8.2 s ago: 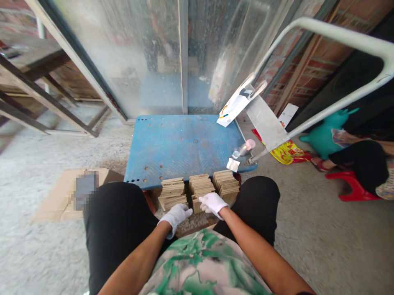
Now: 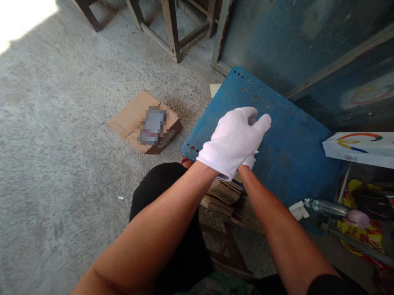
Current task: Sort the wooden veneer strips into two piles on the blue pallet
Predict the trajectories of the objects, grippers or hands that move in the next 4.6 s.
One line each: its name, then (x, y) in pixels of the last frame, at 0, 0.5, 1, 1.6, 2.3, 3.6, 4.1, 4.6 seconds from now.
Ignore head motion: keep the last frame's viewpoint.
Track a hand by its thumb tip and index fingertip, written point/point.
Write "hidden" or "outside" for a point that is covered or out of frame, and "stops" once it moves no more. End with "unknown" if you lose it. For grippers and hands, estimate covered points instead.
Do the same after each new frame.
pale wooden veneer strip: hidden hidden (239, 176) (245, 154) stops
pale wooden veneer strip: hidden hidden hidden hidden hidden hidden (229, 231) (299, 209)
left hand: (268, 116)/(261, 131) (276, 122)/(267, 136) (274, 124)/(264, 137) (280, 140)/(266, 150) (277, 156)/(268, 158) (268, 189)/(261, 181) (272, 207)/(259, 189) (297, 181)/(279, 185)

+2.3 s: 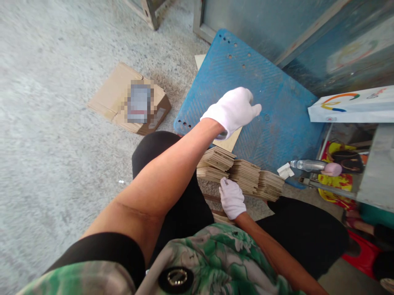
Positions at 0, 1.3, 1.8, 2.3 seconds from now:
pale wooden veneer strip: hidden hidden (222, 181) (275, 136)
left hand: (261, 108)/(253, 114) (254, 142)/(248, 139) (258, 156)/(247, 147) (278, 129)/(263, 138)
right hand: (222, 188)/(222, 179) (217, 194)/(214, 188) (243, 181)/(237, 179) (304, 122)/(301, 123)

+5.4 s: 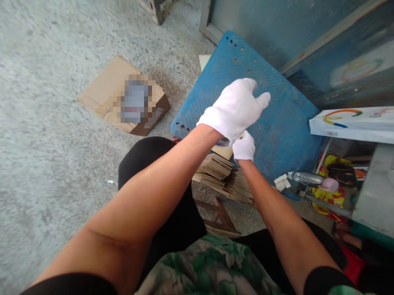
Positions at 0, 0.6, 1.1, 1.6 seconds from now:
left hand: (270, 93)/(261, 103) (269, 113)/(257, 116) unknown

